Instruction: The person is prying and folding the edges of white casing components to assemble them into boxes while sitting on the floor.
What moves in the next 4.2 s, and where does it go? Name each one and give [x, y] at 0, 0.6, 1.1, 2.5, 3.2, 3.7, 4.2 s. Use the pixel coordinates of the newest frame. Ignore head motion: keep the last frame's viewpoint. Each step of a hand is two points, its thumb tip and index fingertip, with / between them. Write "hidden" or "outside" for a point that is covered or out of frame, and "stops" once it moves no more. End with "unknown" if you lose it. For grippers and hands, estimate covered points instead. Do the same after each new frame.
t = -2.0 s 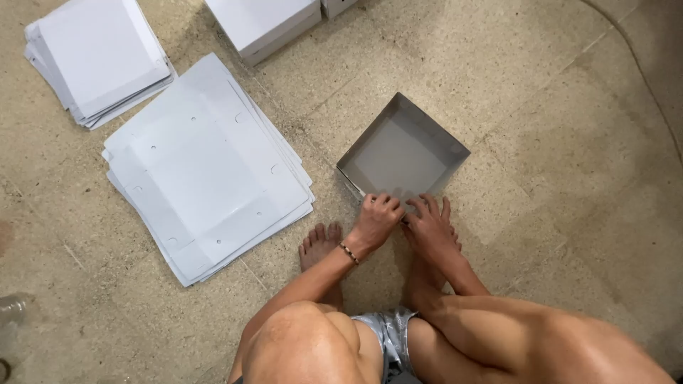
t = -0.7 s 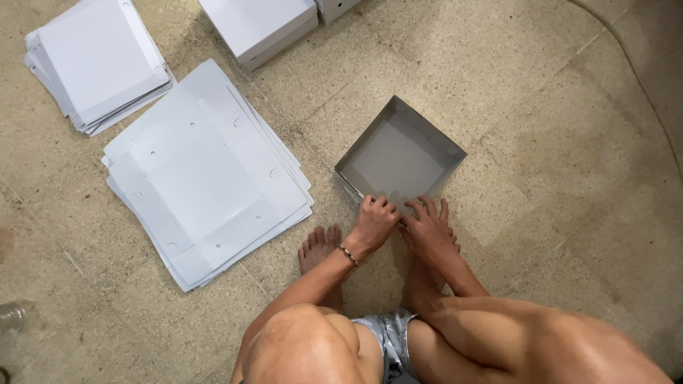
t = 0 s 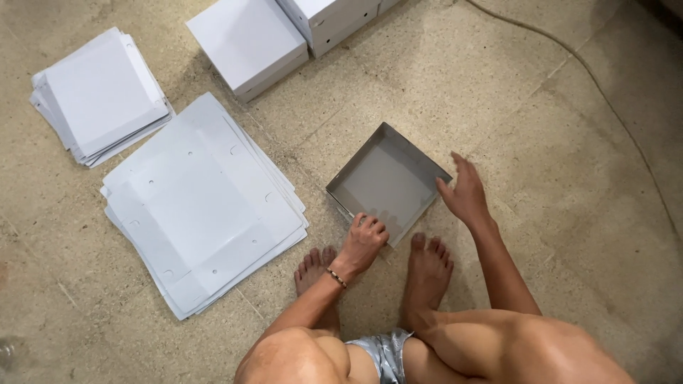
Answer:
open white box with grey interior: [388, 185] [393, 189] [392, 191] [487, 158] [504, 137] stops
left hand: [382, 238]/[381, 238] [382, 239]/[376, 242] [378, 239]/[374, 240] [303, 281]/[304, 269] [210, 218]/[210, 207] [92, 172]/[86, 172] [90, 160]/[80, 166]
right hand: [439, 180]/[455, 155] [448, 189]/[454, 194] [446, 190]/[450, 196] [480, 212]/[505, 206] [455, 164]/[480, 148] [287, 48]/[293, 40] [166, 112]/[177, 106]

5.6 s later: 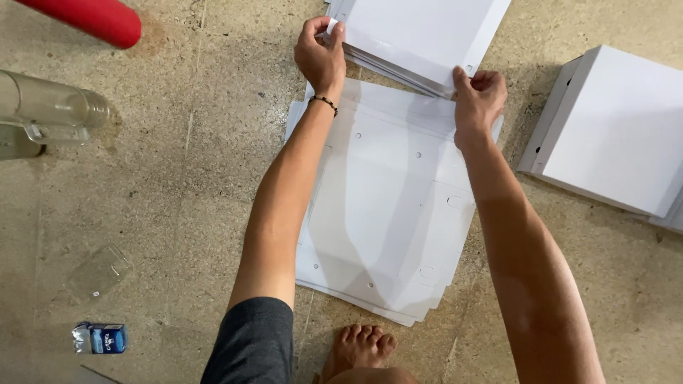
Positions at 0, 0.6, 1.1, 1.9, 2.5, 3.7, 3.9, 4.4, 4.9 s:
flat white lid sheet with grey underside: [418, 28] [482, 91] [545, 377] outside outside outside outside outside outside
left hand: [340, 25]/[333, 22] [372, 137]/[361, 125] [445, 358]/[448, 326] outside/[528, 383] outside/[531, 358] [547, 345]/[544, 307] [544, 340]/[535, 299] [565, 363]/[579, 340] [535, 383]/[554, 355]
right hand: [458, 70]/[474, 78] [546, 144]/[544, 149] outside outside [526, 352]/[565, 343] outside outside outside [570, 366]/[616, 372]

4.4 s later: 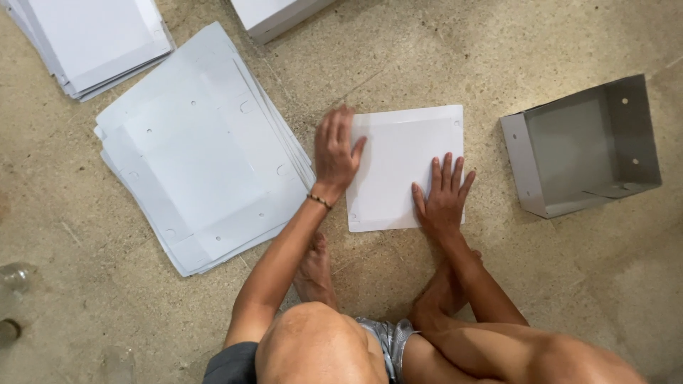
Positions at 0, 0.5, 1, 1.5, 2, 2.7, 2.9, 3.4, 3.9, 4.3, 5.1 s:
left hand: [368, 134]/[355, 108] [387, 168]/[373, 135] [387, 171]/[374, 138] [385, 179]/[378, 145] [387, 182]/[382, 148] [375, 131]/[358, 102] [431, 183]/[429, 148] [401, 206]/[397, 175] [372, 187]/[367, 160] [371, 187]/[368, 161] [371, 190]/[355, 164]
right hand: [413, 183]/[435, 158] [416, 132]/[448, 104] [438, 147]/[464, 120] [455, 190]/[483, 166] [458, 188]/[481, 160] [429, 203]/[449, 176] [426, 201]/[445, 175] [424, 204]/[444, 177] [435, 140]/[464, 119] [438, 194]/[461, 169] [436, 194]/[462, 170]

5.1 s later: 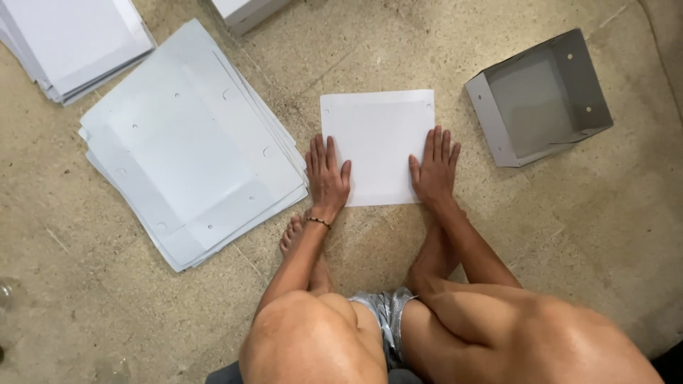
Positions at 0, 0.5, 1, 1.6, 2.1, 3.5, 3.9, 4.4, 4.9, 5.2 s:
flat white lid sheet with grey underside: [379, 147] [386, 153] [396, 135] [389, 140] [388, 142] [381, 132] [380, 132] [379, 133] stops
left hand: [350, 160]/[333, 136] [347, 161]/[318, 136] [338, 144]/[332, 131] [329, 147]/[328, 131] [376, 150]/[360, 120] [376, 160]/[361, 129] stops
right hand: [411, 156]/[431, 132] [417, 151]/[441, 135] [454, 150]/[463, 145] [428, 174]/[429, 170] [389, 202]/[390, 195] [417, 194]/[434, 162] [407, 113]/[427, 87] [416, 211]/[434, 178] [405, 109]/[425, 85] [409, 154]/[428, 125]

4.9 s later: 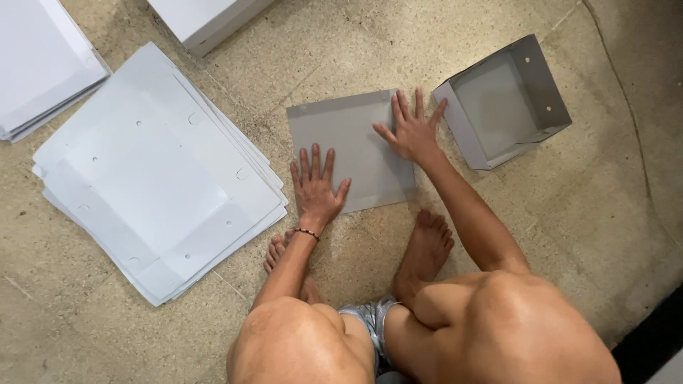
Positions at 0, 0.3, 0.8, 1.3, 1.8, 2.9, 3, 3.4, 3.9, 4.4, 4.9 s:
flat white lid sheet with grey underside: [352, 153] [348, 151] [349, 151] [351, 151] [362, 145] stops
left hand: [349, 180]/[332, 151] [349, 180]/[333, 150] [350, 180]/[331, 151] [347, 178]/[322, 151] [328, 126]/[303, 98] [356, 226]/[345, 192] [357, 226]/[343, 192] [363, 232]/[347, 195] stops
right hand: [376, 125]/[394, 98] [384, 169]/[400, 139] [389, 194]/[409, 176] [393, 225]/[401, 189] [398, 226]/[403, 190] [350, 236]/[352, 196] [371, 216]/[383, 181] [343, 128]/[363, 98] [342, 117]/[350, 89] [348, 135]/[361, 101] [363, 157]/[367, 125]

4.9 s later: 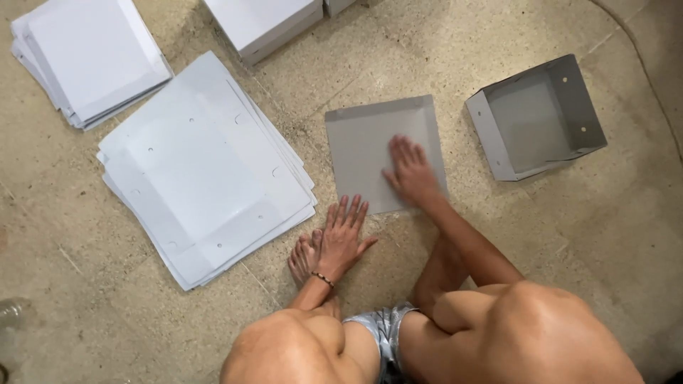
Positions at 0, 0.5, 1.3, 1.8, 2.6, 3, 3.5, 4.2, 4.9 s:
left hand: [379, 239]/[367, 203] [379, 215]/[364, 187] [396, 182]/[398, 151] [390, 203]/[391, 175] [368, 188]/[366, 160] stops
right hand: [385, 171]/[391, 142] [416, 193]/[423, 164] [413, 196]/[422, 167] [415, 198]/[422, 168] [374, 172]/[373, 143] [389, 168]/[396, 139] [383, 191]/[387, 162] [383, 203]/[393, 172] [382, 201]/[394, 169]

